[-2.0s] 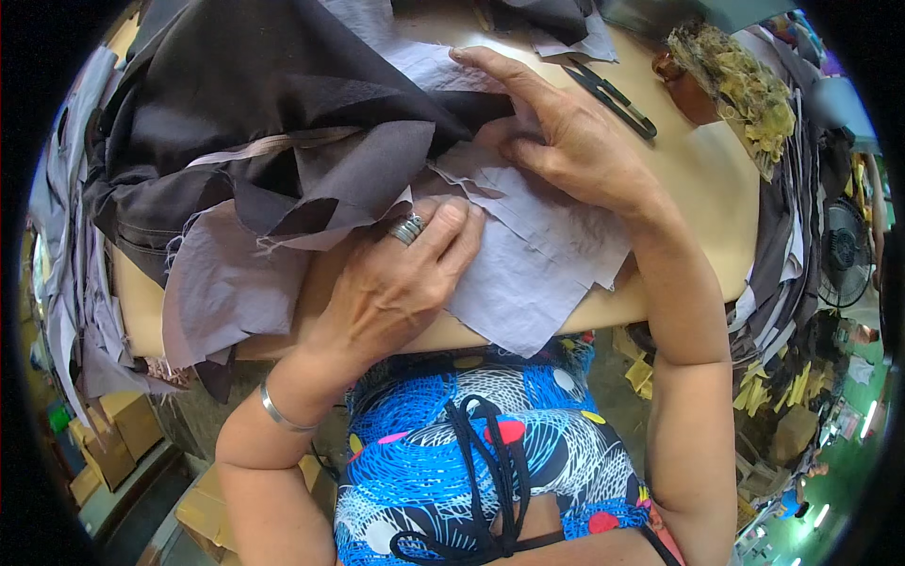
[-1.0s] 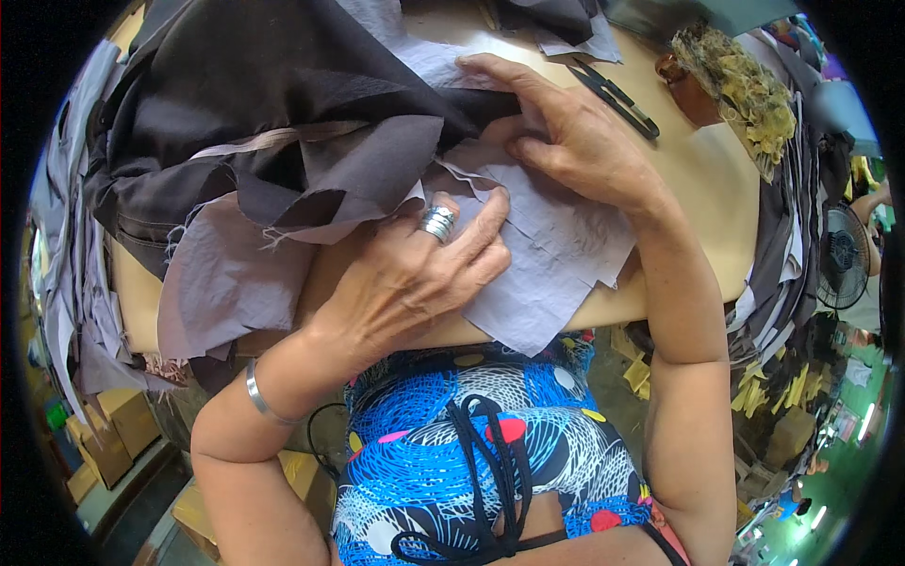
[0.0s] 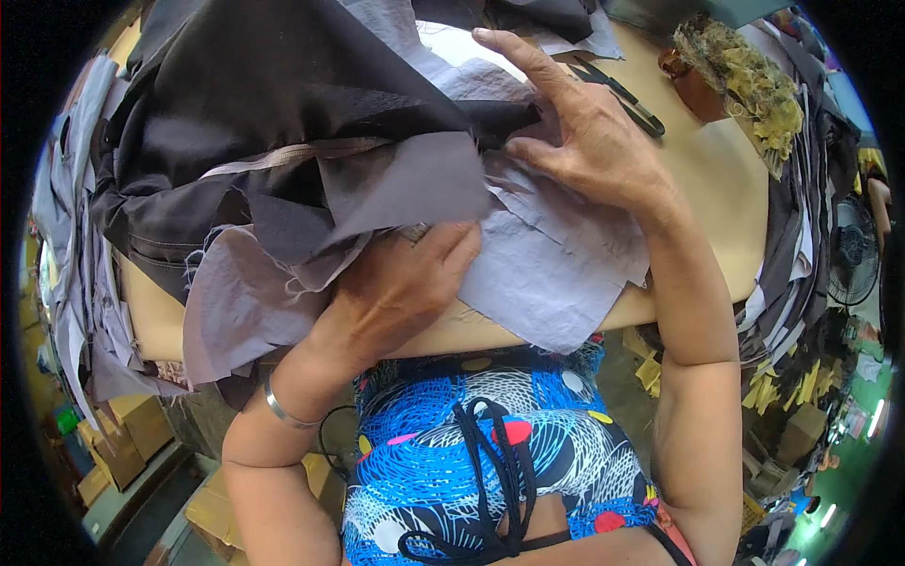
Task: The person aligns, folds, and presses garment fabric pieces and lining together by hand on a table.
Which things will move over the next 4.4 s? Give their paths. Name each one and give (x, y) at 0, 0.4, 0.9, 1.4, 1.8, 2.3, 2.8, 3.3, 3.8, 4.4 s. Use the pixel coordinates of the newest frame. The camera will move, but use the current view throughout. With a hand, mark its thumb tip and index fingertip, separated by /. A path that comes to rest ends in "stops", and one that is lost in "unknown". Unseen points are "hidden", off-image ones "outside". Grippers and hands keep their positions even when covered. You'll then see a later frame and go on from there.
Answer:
dark brown garment with lavender lining: (361, 153) (374, 150) (371, 150) (359, 154) (366, 150) (340, 138) (344, 143) (354, 135) (342, 151) (328, 155)
left hand: (439, 261)/(470, 218) (463, 260)/(486, 220) (456, 250)/(482, 219) (467, 267)/(494, 239) (458, 249)/(481, 219) (432, 136)/(463, 96) (432, 104)/(418, 49) (298, 116)/(315, 64) (289, 262)/(306, 226) (481, 245)/(471, 202)
right hand: (537, 155)/(488, 66) (538, 137)/(467, 54) (538, 135)/(467, 55) (529, 134)/(463, 58) (534, 136)/(467, 55) (519, 149)/(485, 52) (509, 138)/(497, 37) (515, 144)/(478, 53) (512, 152)/(480, 69) (507, 170)/(479, 67)

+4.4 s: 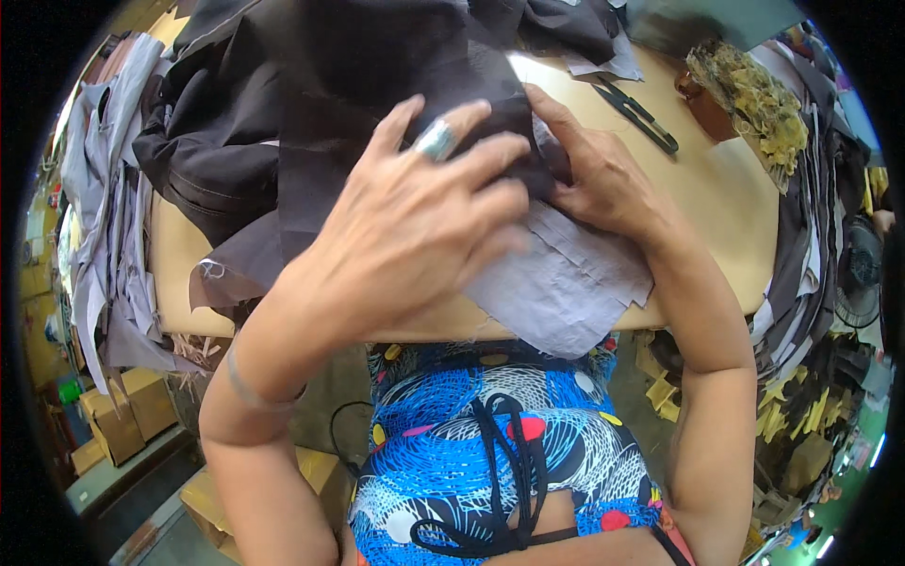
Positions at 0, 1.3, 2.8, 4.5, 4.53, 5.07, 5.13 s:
dark brown garment with lavender lining: (375, 153) (407, 156) stops
left hand: (507, 240)/(500, 202) (493, 263)/(506, 234) (523, 228)/(558, 205) (529, 251)/(566, 228) (528, 252)/(566, 227) (501, 255)/(536, 224) (495, 251)/(527, 221)
right hand: (532, 178)/(511, 85) (541, 148)/(507, 60) (577, 184)/(560, 85) (584, 180)/(556, 98) (584, 180)/(556, 98) (585, 179)/(558, 92) (582, 173)/(555, 83)

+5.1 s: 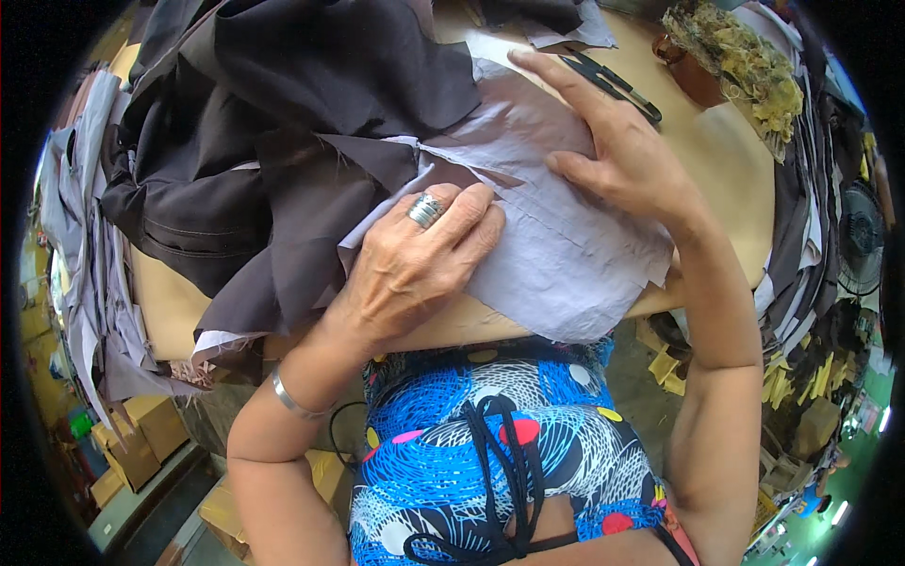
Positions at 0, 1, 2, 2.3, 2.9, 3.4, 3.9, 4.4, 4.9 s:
left hand: (467, 247)/(500, 211) (462, 237)/(495, 207) (476, 246)/(506, 225) (464, 233)/(472, 209) (420, 208)/(433, 176) (372, 138)/(354, 125) (345, 122)/(370, 100) (348, 122)/(368, 93) (406, 107)/(399, 93)
right hand: (558, 153)/(518, 56) (525, 125)/(486, 29) (513, 119)/(471, 27) (529, 159)/(479, 100) (512, 208)/(462, 164) (510, 206)/(462, 175) (507, 212)/(466, 182) (488, 212)/(468, 189) (472, 208)/(449, 180)

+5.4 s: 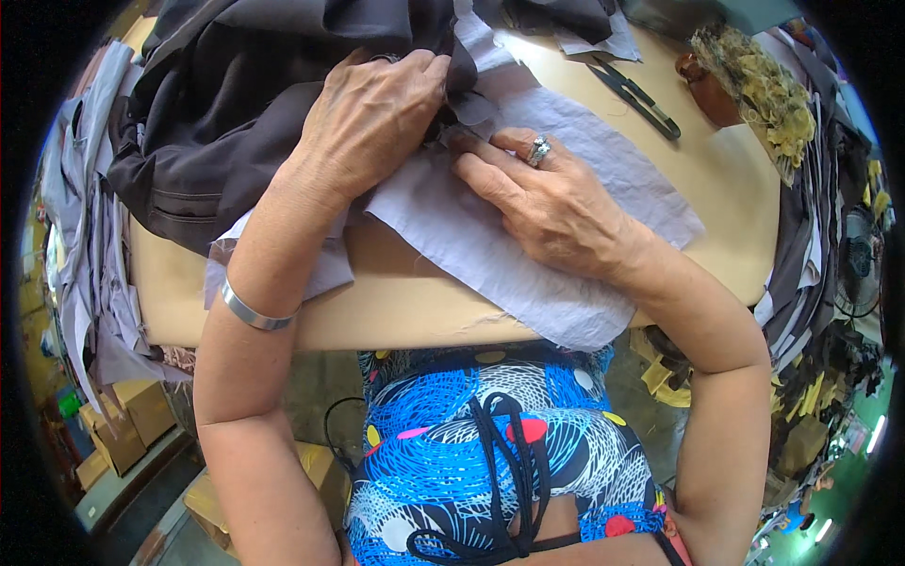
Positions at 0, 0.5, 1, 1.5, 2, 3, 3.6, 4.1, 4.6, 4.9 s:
dark brown garment with lavender lining: (379, 139) (381, 139) (379, 135) (372, 133) (370, 133) (370, 148) (339, 121) (337, 125) (356, 208) (292, 183)
left hand: (416, 94)/(434, 73) (434, 90)/(429, 81) (429, 85)/(430, 77) (428, 85)/(421, 78) (418, 79)/(422, 64) (403, 265)/(423, 189) (424, 179)/(418, 190) (436, 226)/(431, 197) (490, 402)/(494, 380) (273, 348)/(292, 323)
right hand: (493, 199)/(465, 162) (493, 200)/(462, 167) (478, 198)/(439, 178) (502, 207)/(467, 166) (560, 260)/(528, 225) (709, 240)/(727, 209) outside outside (253, 30)/outside outside

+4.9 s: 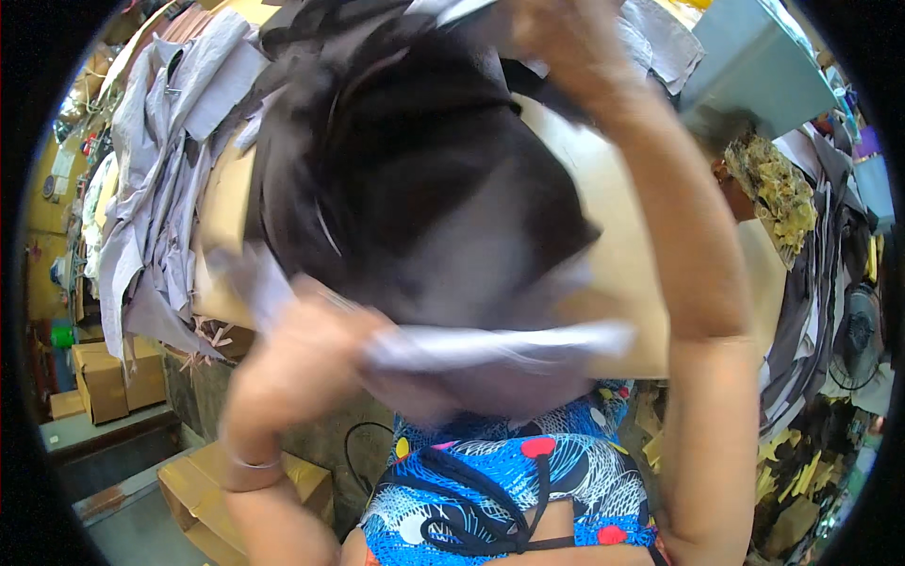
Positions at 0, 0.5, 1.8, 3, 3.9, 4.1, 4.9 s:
dark brown garment with lavender lining: (424, 212) (430, 185) (393, 168) (436, 195) (445, 192) (451, 197) (451, 207)
left hand: (348, 350)/(371, 332) (470, 152)/(498, 124) (482, 197)/(497, 187) (482, 246)/(478, 204) (532, 275)/(547, 226) (529, 312)/(566, 300) (557, 318)/(580, 297)
right hand: (532, 4)/outside (564, 314)/(534, 280) (590, 126)/(547, 114) (550, 166)/(553, 173) (598, 192)/(613, 120) (605, 235)/(602, 171) (599, 322)/(606, 269)

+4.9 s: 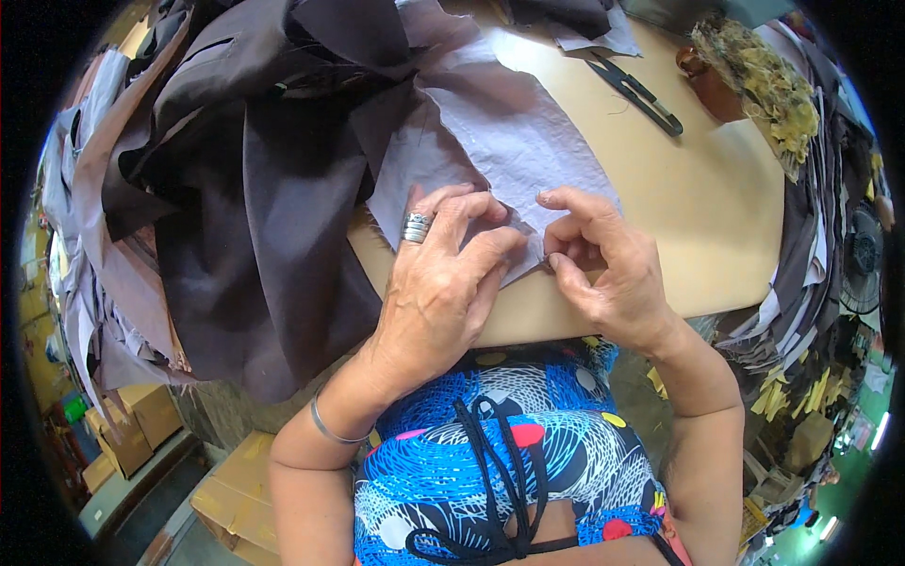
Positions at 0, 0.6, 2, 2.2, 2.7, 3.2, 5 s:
left hand: (496, 267)/(516, 239) (514, 270)/(512, 258) (489, 273)/(529, 251) (491, 257)/(519, 234) (447, 187)/(471, 171) (482, 280)/(525, 248) (485, 298)/(531, 254)
right hand: (550, 265)/(543, 198) (552, 267)/(554, 198) (555, 249)/(552, 162) (555, 247)/(550, 167) (551, 248)/(547, 171) (550, 254)/(548, 172) (594, 192)/(584, 123)

